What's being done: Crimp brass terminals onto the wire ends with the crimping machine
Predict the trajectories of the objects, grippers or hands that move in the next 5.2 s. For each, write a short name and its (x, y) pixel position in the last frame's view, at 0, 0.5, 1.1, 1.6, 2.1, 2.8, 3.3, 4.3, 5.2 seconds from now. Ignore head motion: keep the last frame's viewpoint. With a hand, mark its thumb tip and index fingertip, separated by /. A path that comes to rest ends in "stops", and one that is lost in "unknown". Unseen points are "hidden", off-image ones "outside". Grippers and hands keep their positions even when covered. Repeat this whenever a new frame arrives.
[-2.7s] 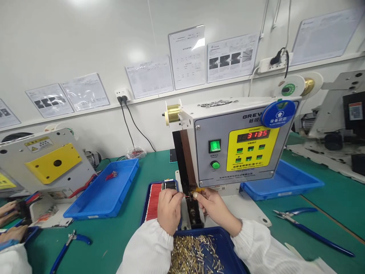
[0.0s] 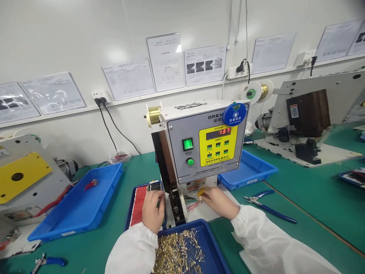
left hand: (162, 196)/(165, 194) (163, 196)/(166, 195) (162, 197)/(165, 194) (162, 196)/(166, 193) (158, 199)/(160, 202) (159, 199)/(162, 202) (156, 202)/(159, 206) (155, 202)/(157, 205) (153, 202)/(156, 205)

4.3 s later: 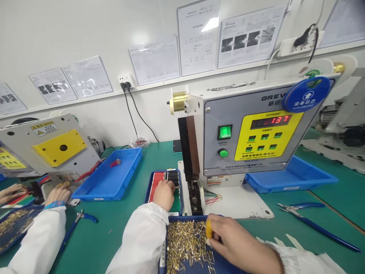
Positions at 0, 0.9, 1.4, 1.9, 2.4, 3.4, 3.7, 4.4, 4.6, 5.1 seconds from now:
brass terminal: hidden (201, 224) (196, 194) (196, 184) (195, 184) stops
short colored wires: hidden (165, 177) (165, 175) (167, 175) (166, 174) (187, 184) stops
left hand: (171, 188)/(173, 191) (170, 187)/(172, 190) (169, 182)/(172, 184) (171, 181)/(172, 184) (170, 180)/(172, 183) (180, 184)/(185, 183) stops
right hand: (213, 237)/(215, 242) (205, 220)/(202, 222) (197, 194)/(198, 194) (196, 182)/(198, 188) stops

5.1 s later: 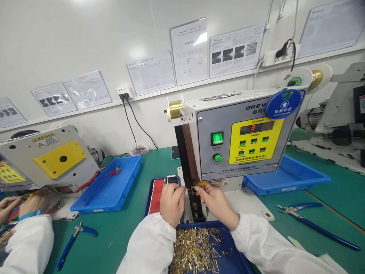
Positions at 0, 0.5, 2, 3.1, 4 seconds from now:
brass terminal: (193, 188) (194, 188) (219, 200) hidden hidden
short colored wires: (187, 189) (187, 190) (211, 197) hidden hidden
left hand: (182, 191)/(185, 189) (182, 191)/(185, 189) (178, 188)/(178, 200) (155, 193)/(159, 193) (170, 197)/(174, 201)
right hand: (197, 186)/(199, 192) (197, 187)/(200, 193) (222, 193)/(222, 192) (213, 239)/(213, 248) (211, 232)/(212, 239)

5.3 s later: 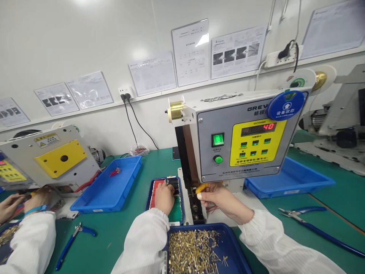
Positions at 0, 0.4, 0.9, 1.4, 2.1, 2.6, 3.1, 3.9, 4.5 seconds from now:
short colored wires: (167, 181) (167, 181) (167, 181) (166, 182) (186, 190) stops
left hand: (171, 189)/(173, 192) (171, 191)/(173, 194) (171, 190)/(173, 193) (170, 190)/(172, 193) (180, 190)/(184, 190) stops

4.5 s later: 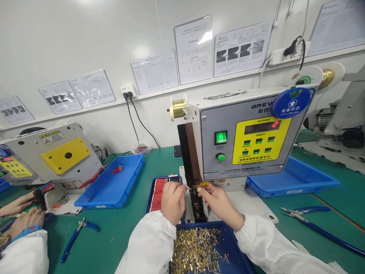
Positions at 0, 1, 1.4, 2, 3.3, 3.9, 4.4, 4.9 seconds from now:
brass terminal: (195, 188) (195, 188) (210, 184) (220, 200) hidden hidden hidden hidden
short colored wires: (189, 188) (188, 188) (203, 183) (212, 197) hidden hidden hidden hidden
brass terminal: hidden hidden hidden hidden hidden hidden (207, 221) (198, 207)
left hand: (182, 190)/(187, 189) (183, 190)/(187, 189) (183, 190)/(187, 189) (183, 189)/(187, 189) (173, 196)/(177, 199) (172, 196)/(176, 200) (172, 193)/(175, 194) (172, 187)/(174, 191)
right hand: (198, 187)/(201, 193) (198, 186)/(202, 193) (213, 186)/(214, 191) (224, 197)/(222, 200) (209, 232)/(211, 237) (209, 225)/(205, 231) (210, 220)/(208, 223) (201, 208)/(200, 206)

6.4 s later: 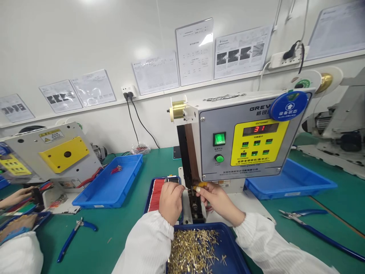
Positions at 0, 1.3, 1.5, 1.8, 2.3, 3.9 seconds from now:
right hand: (196, 187)/(199, 194) (196, 187)/(200, 192) (196, 187)/(199, 193) (196, 186)/(199, 193) (196, 186)/(197, 192) (226, 242)/(231, 243)

